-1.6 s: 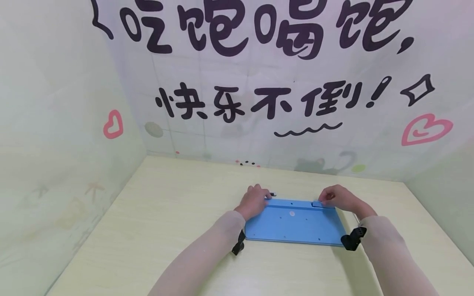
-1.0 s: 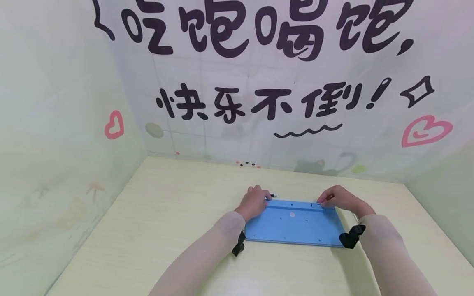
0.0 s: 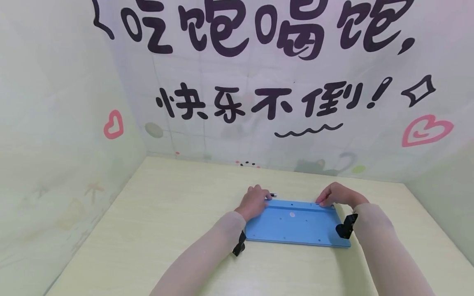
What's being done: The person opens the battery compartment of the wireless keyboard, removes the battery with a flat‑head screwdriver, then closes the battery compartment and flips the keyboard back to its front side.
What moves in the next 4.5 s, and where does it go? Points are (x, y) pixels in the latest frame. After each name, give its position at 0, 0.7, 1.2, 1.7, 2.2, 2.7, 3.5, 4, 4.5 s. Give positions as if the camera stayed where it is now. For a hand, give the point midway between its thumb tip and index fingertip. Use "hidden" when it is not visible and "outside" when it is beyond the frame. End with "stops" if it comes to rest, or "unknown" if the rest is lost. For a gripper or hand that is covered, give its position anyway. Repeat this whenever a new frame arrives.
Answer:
left hand: (271, 203) (270, 202) (270, 202) (270, 201) (270, 201) (271, 202) (272, 202) (260, 203) (252, 212)
right hand: (322, 206) (319, 206) (322, 206) (320, 204) (318, 205) (321, 205) (324, 206) (329, 209) (334, 221)

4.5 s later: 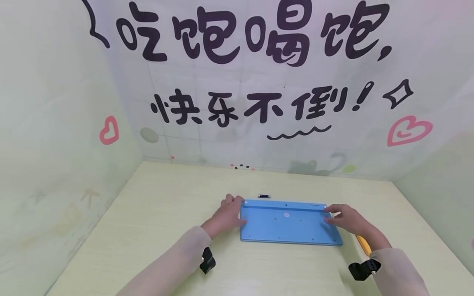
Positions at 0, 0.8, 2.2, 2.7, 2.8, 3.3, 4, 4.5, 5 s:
blue wireless keyboard: (289, 222) (288, 222) (289, 220) (289, 219) (288, 219) (289, 217) (287, 213) (286, 211) (282, 208)
left hand: (247, 212) (248, 223) (251, 220) (250, 219) (250, 219) (250, 213) (248, 207) (249, 203) (248, 201)
right hand: (326, 219) (326, 222) (326, 220) (326, 218) (326, 218) (327, 217) (325, 214) (324, 212) (319, 210)

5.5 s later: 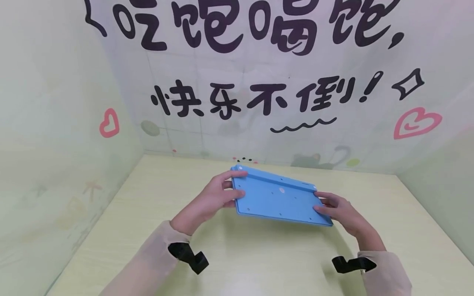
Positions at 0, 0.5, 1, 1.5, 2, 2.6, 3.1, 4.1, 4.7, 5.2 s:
blue wireless keyboard: (281, 197) (269, 193) (264, 185) (263, 183) (265, 182) (265, 177) (273, 179) (289, 173) (291, 166) (300, 157)
left hand: (247, 183) (238, 170) (236, 163) (241, 162) (249, 159) (252, 152) (259, 148) (279, 126) (269, 137) (262, 159)
right hand: (318, 201) (309, 206) (293, 212) (284, 211) (282, 206) (285, 200) (288, 202) (299, 194) (298, 186) (304, 178)

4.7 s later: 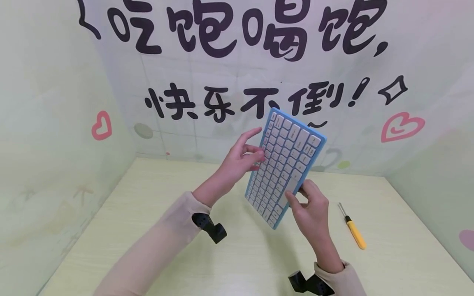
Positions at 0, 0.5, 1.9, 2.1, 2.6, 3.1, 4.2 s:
blue wireless keyboard: (283, 168) (292, 158) (305, 151) (302, 155) (283, 176) (272, 183) (278, 208)
left hand: (262, 139) (255, 160) (247, 181) (243, 183) (225, 185) (220, 185) (234, 198)
right hand: (290, 187) (295, 179) (305, 169) (311, 167) (335, 168) (324, 177) (325, 215)

